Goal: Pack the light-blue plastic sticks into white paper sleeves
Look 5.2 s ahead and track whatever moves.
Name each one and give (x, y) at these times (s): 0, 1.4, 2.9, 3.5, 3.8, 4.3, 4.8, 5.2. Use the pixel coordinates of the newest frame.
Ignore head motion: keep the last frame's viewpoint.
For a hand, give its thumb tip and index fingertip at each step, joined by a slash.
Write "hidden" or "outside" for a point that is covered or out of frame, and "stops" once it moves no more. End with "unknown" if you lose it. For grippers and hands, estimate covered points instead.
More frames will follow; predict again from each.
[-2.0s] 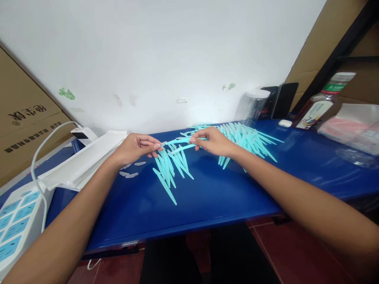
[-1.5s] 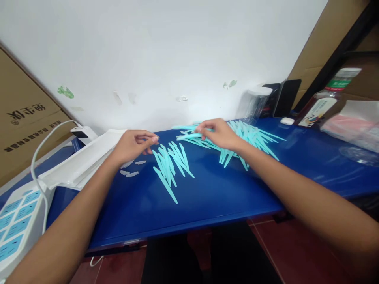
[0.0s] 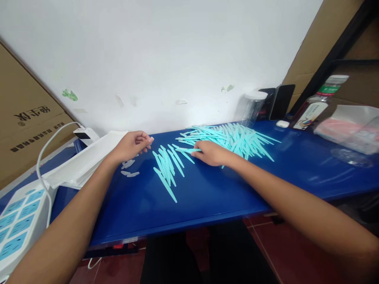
light-blue plastic stick: (189, 150) (183, 145) (183, 142) (182, 140) (185, 139) (183, 143) (187, 149) (184, 146)
small clear plastic cap: (151, 139) (168, 143) (168, 142) (165, 139) (167, 138) (169, 142) (176, 148) (174, 146)
left hand: (155, 140)/(150, 143) (169, 144)/(166, 143) (171, 142)/(168, 146) (166, 140)/(164, 144) (166, 142)/(164, 138) (169, 145)/(168, 142) (176, 149)/(176, 145) (177, 149)/(177, 144)
right hand: (192, 154)/(198, 155) (189, 143)/(194, 149) (189, 141)/(193, 146) (190, 141)/(194, 145) (191, 139)/(196, 146) (189, 143)/(195, 148) (187, 147)/(193, 151) (188, 142)/(191, 149)

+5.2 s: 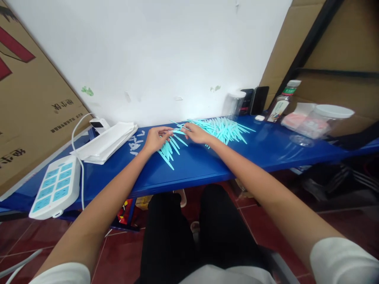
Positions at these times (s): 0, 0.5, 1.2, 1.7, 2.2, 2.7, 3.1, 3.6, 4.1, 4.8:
light-blue plastic stick: hidden hidden hidden hidden hidden hidden hidden hidden (204, 118) (175, 127)
small clear plastic cap: hidden hidden hidden hidden hidden hidden hidden (151, 140) (151, 141) (157, 129)
left hand: (175, 133)/(175, 130) (159, 126)/(160, 124) (153, 130)/(152, 130) (143, 151)/(143, 147) (140, 148)/(139, 144) (152, 144)/(148, 143) (153, 138)/(148, 140) (152, 138)/(147, 140) (148, 140)/(148, 135) (161, 131)/(159, 128)
right hand: (183, 129)/(186, 134) (190, 126)/(192, 130) (192, 127)/(193, 131) (201, 120)/(201, 124) (202, 117)/(199, 122) (190, 128)/(190, 133) (201, 114)/(199, 113) (208, 118)/(204, 118) (208, 118)/(207, 116) (181, 127)/(180, 128)

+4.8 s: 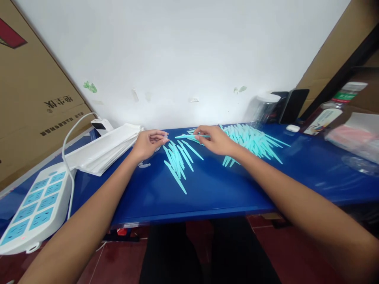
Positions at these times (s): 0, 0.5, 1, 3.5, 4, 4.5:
small clear plastic cap: (166, 137) (174, 139) (179, 142) hidden hidden hidden
left hand: (171, 141)/(168, 136) (174, 143)/(173, 140) (179, 143)/(178, 141) (159, 140)/(159, 142) (162, 144)/(159, 145) (162, 143)/(158, 146)

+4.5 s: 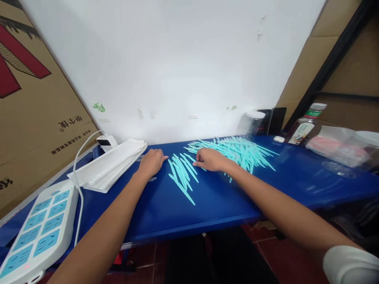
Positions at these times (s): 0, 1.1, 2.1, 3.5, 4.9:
light-blue plastic stick: (194, 161) (183, 151) hidden hidden hidden
light-blue plastic stick: hidden hidden (190, 165) (188, 152) (189, 147)
small clear plastic cap: hidden hidden (158, 156) (173, 152) (172, 149)
left hand: (166, 156)/(162, 158) (172, 148)/(171, 148) (160, 157)/(156, 155) (174, 152)/(172, 154) (171, 150)/(168, 149)
right hand: (194, 164)/(200, 163) (194, 152)/(195, 155) (196, 157)/(200, 158) (198, 151)/(198, 154) (199, 146)/(200, 150)

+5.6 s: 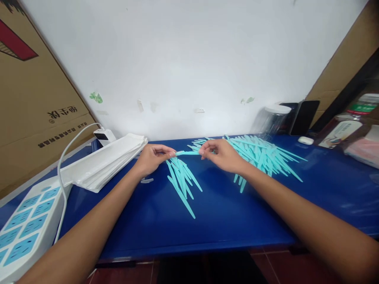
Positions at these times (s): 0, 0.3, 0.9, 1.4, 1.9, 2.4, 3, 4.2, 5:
light-blue plastic stick: hidden hidden hidden (195, 164) (197, 149) (195, 149) (195, 149) (182, 162) (190, 149)
left hand: (177, 155)/(175, 153) (164, 147)/(163, 142) (156, 153)/(159, 153) (165, 154)/(164, 148) (158, 154)/(159, 151) (158, 156)/(159, 154) (164, 154)/(159, 155) (168, 148)/(166, 140) (175, 148)/(175, 146)
right hand: (199, 152)/(200, 156) (215, 141)/(215, 144) (187, 173)/(198, 173) (204, 170)/(206, 172) (206, 153)/(206, 154) (205, 153)/(206, 154) (205, 154)/(205, 155) (193, 165)/(193, 166) (198, 146)/(200, 150)

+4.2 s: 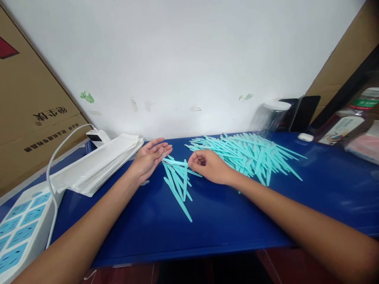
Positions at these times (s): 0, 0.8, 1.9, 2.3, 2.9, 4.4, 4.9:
light-blue plastic stick: (179, 163) (187, 150) hidden hidden hidden hidden hidden
light-blue plastic stick: hidden hidden (190, 162) (188, 156) (189, 152) hidden hidden
small clear plastic cap: hidden hidden hidden hidden hidden (148, 166) (167, 158)
left hand: (165, 149)/(163, 140) (172, 149)/(172, 147) (168, 150)/(167, 147) (169, 148)/(165, 149) (171, 150)/(168, 149) (150, 171)/(147, 165) (170, 158)/(167, 154)
right hand: (191, 166)/(190, 168) (196, 147)/(198, 151) (197, 166)/(201, 169) (192, 159)/(195, 164) (194, 156)/(196, 160) (197, 167)/(203, 170) (199, 156)/(202, 159)

